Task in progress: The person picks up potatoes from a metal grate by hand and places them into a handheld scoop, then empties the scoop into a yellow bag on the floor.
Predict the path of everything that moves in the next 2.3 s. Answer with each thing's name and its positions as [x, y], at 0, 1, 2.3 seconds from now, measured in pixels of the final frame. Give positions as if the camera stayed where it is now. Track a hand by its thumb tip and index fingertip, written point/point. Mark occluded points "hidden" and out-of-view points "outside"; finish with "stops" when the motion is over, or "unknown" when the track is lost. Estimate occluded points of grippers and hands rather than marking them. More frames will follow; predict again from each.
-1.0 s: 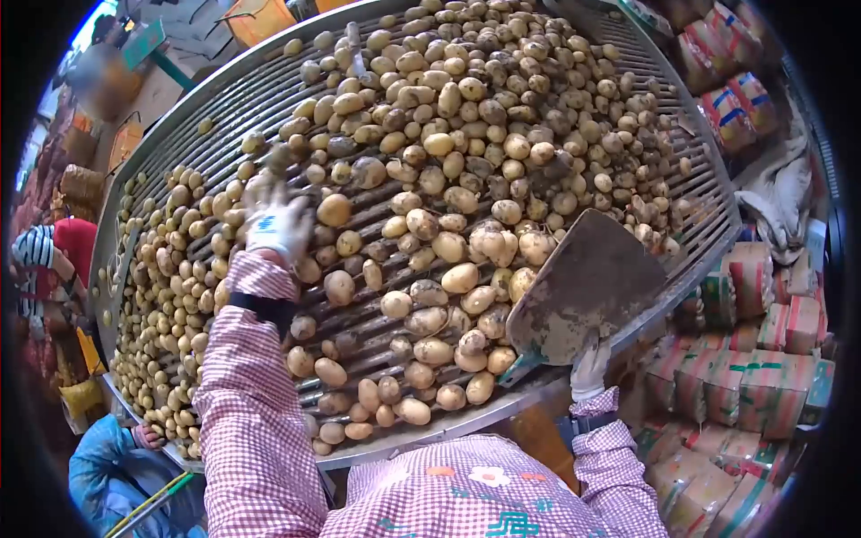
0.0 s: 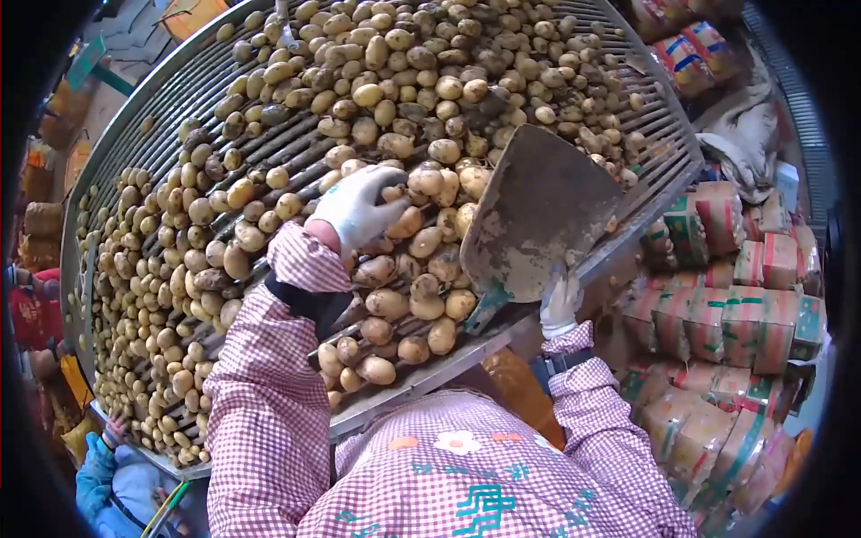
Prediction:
metal scoop with teal handle: [538, 217] [610, 220] [665, 188]
left hand: [404, 202]/[402, 175] [453, 251]/[458, 209] [434, 346]/[453, 316]
right hand: [548, 283]/[555, 259] [589, 272]/[591, 248] [539, 262]/[532, 224]

